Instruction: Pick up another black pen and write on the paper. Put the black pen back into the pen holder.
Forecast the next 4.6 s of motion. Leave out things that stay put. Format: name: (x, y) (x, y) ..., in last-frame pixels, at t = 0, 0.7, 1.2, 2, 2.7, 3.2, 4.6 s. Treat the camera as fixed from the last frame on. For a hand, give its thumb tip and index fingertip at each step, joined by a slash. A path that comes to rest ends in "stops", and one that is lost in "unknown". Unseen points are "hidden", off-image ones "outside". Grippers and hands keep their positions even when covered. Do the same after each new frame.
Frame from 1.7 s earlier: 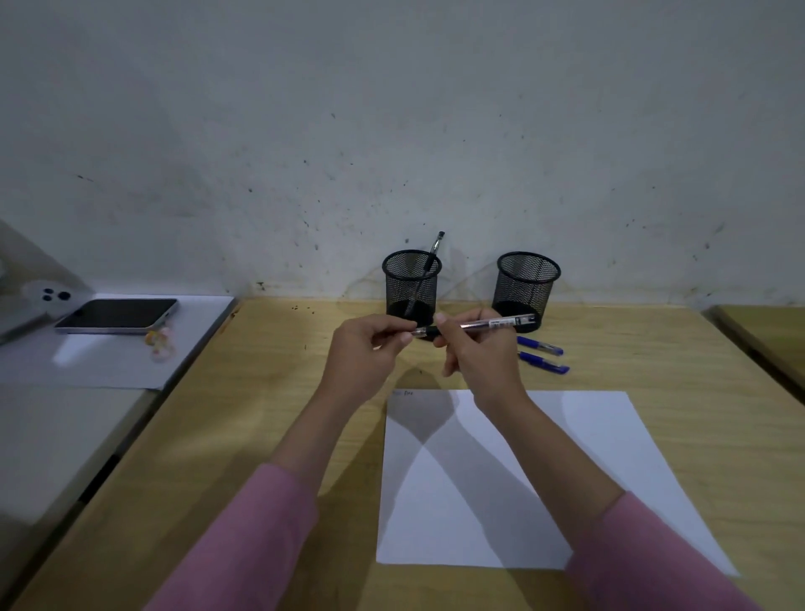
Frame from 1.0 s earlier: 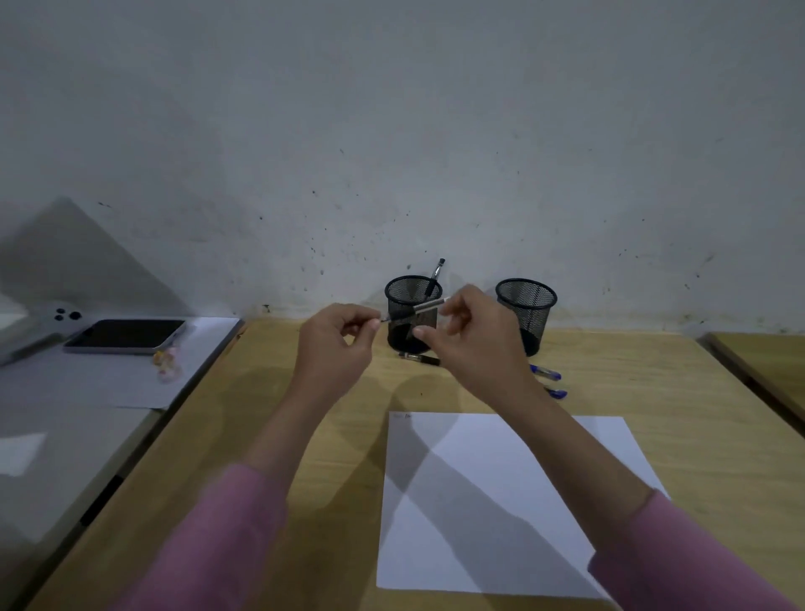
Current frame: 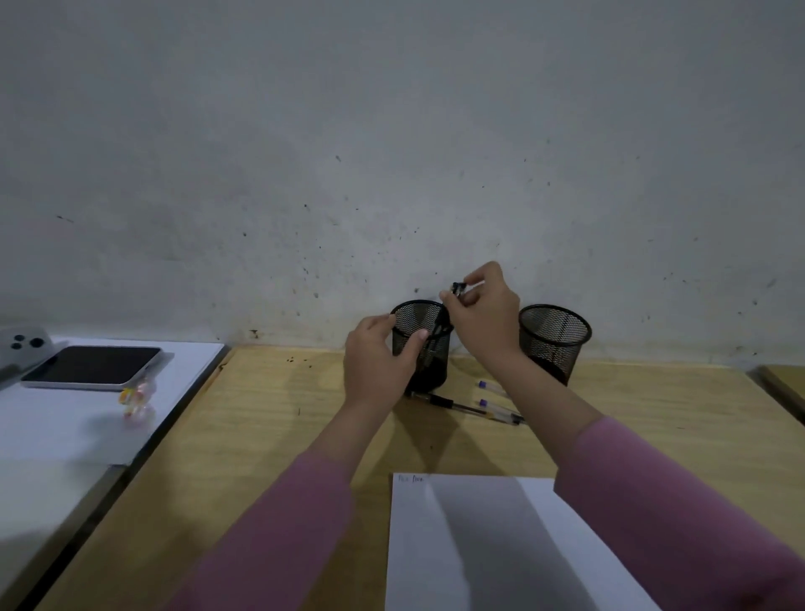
black gel pen: (463, 408) (461, 411) (454, 426) (467, 402) (605, 381) (546, 440) (488, 461)
black pen cap: (420, 396) (416, 404) (413, 410) (422, 420) (408, 468) (386, 433) (378, 442)
left hand: (424, 328)/(393, 316) (419, 385)/(395, 348) (391, 461)/(375, 419) (404, 427)/(418, 412) (388, 467)/(403, 467) (383, 434)/(386, 426) (416, 506)/(403, 469)
right hand: (445, 289)/(467, 284) (458, 394)/(455, 391) (462, 418)/(440, 410) (464, 394)/(510, 371) (565, 363)/(559, 374) (480, 407)/(490, 420) (444, 454)/(460, 465)

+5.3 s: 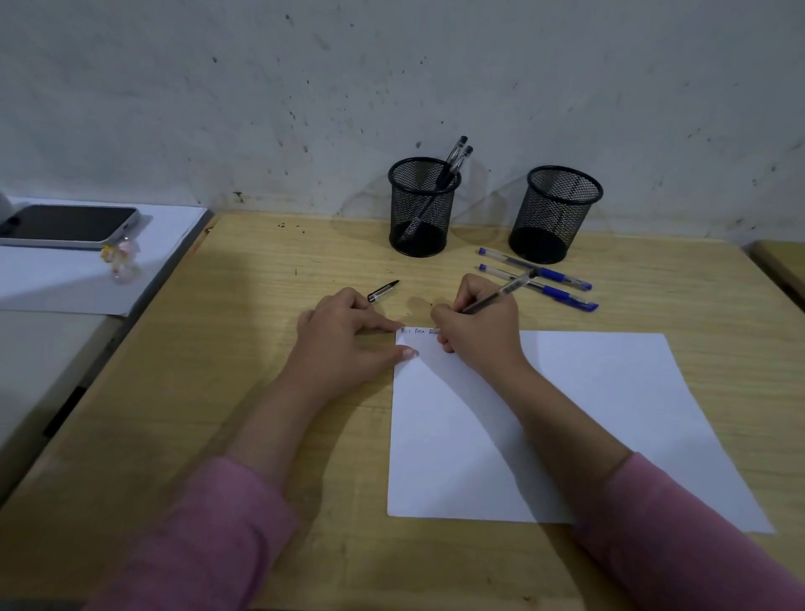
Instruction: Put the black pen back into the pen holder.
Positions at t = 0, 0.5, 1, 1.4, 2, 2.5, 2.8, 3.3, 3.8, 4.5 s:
black gel pen: (491, 300) (495, 298) (518, 296) (494, 296) (472, 287) (474, 258) (474, 232) (503, 104) (449, 178) (440, 191)
black pen cap: (381, 291) (381, 290) (382, 290) (382, 290) (412, 286) (414, 267) (419, 236) (522, 29) (471, 145) (466, 152)
left hand: (417, 348)/(404, 320) (417, 347)/(402, 319) (414, 345)/(401, 324) (383, 291)/(375, 271) (404, 288)/(412, 271) (393, 267)/(407, 257) (395, 240)/(406, 225) (426, 179)/(398, 152) (422, 187)/(401, 171) (418, 235)/(415, 215)
right hand: (442, 307)/(458, 314) (448, 308)/(462, 312) (464, 295)/(478, 302) (445, 271)/(452, 289) (449, 278)/(447, 282) (443, 252)/(439, 267) (454, 244)/(467, 219) (492, 101)/outside (455, 152)/(471, 141) (552, 257)/(541, 260)

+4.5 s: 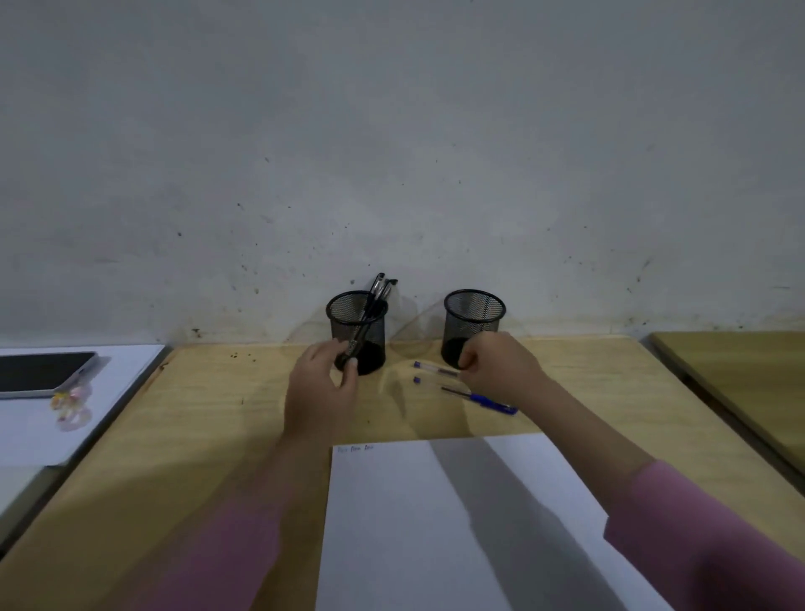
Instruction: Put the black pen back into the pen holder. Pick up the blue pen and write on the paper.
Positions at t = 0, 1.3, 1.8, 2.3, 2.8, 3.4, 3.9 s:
blue gel pen: (465, 394) (403, 405) (480, 350) (443, 408) (426, 420) stops
blue pen cap: (504, 408) (359, 433) (293, 423) (320, 424) (328, 426) stops
left hand: (350, 361)/(348, 343) (369, 446)/(370, 435) (287, 430)/(294, 434) (317, 423)/(317, 411) (360, 463)/(346, 441) stops
right hand: (471, 368)/(463, 371) (389, 395)/(384, 410) (453, 341)/(458, 360) (402, 409)/(417, 419) (392, 416)/(408, 426) (390, 425)/(405, 428) (393, 423)/(409, 428)

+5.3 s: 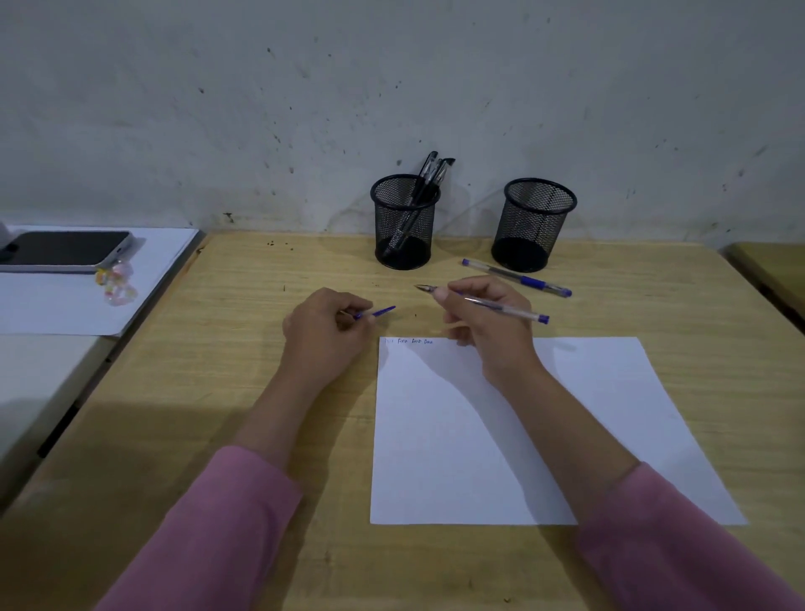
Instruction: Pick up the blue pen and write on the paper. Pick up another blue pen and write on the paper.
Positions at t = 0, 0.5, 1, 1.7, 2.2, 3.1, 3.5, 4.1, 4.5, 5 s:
blue gel pen: (483, 304) (469, 303) (490, 269) (539, 193) (554, 193) (543, 213) stops
blue pen cap: (374, 312) (398, 311) (429, 285) (553, 124) (586, 152) (573, 179) stops
blue gel pen: (517, 277) (517, 277) (517, 277) (517, 277) (517, 277) (505, 283) (483, 247) (478, 270) (481, 266) (614, 255)
blue pen cap: (558, 290) (558, 290) (558, 290) (558, 290) (558, 290) hidden hidden (414, 300) (434, 298) (355, 309)
left hand: (372, 313)/(372, 304) (401, 318)/(404, 301) (420, 292)/(424, 274) (517, 153)/(500, 131) (537, 196)/(515, 203) (400, 291)/(377, 274) (366, 313)/(348, 293) (422, 309)/(421, 292) (436, 304)/(440, 301) (349, 316)/(355, 300)
right hand: (433, 290)/(447, 290) (424, 296)/(431, 302) (445, 262)/(443, 270) (531, 175)/(568, 88) (553, 173)/(587, 136) (520, 287)/(510, 273) (484, 251)/(482, 248) (456, 262)/(447, 281) (460, 258)/(443, 282) (557, 227)/(564, 243)

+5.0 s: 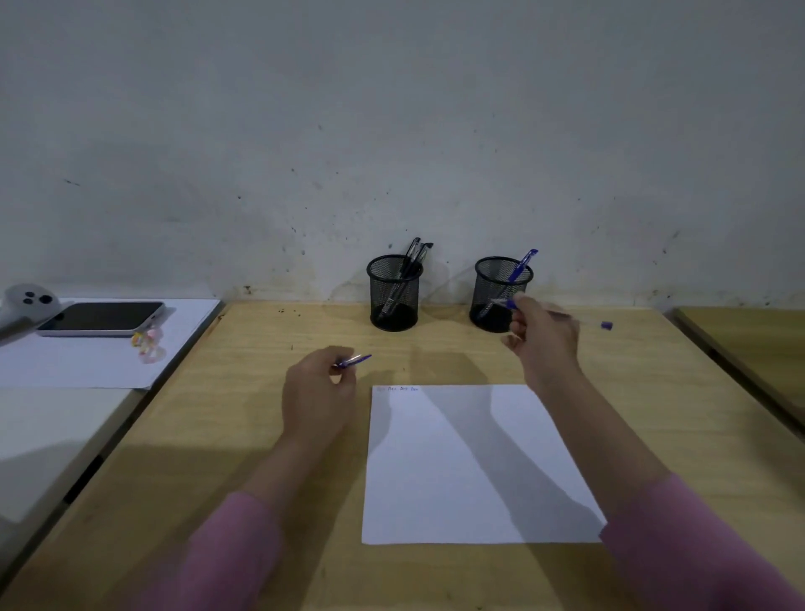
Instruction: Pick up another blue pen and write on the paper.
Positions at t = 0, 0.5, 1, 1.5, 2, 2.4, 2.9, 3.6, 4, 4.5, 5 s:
blue gel pen: (551, 314) (491, 353) (467, 362) (466, 363) (467, 363) (471, 360) (488, 359) (457, 349) (445, 341) (455, 329) (456, 316)
blue pen cap: (352, 362) (362, 370) (366, 368) (367, 368) (367, 368) (367, 368) (367, 367) (373, 358) (387, 355) (394, 343) (397, 317)
left hand: (347, 367)/(352, 354) (366, 366)/(361, 355) (407, 406)/(384, 387) (407, 405)/(384, 385) (406, 406)/(383, 384) (408, 406)/(384, 383) (407, 403)/(385, 388) (375, 362)/(375, 349) (395, 361)/(399, 346) (398, 349)/(403, 332) (409, 318)/(413, 310)
right hand: (512, 294)/(517, 305) (451, 355)/(457, 357) (431, 366)/(448, 373) (432, 369)/(447, 374) (433, 370)/(449, 372) (437, 368)/(453, 370) (446, 356)/(464, 365) (434, 346)/(435, 347) (422, 345)/(422, 342) (435, 332)/(428, 331) (435, 321)/(440, 301)

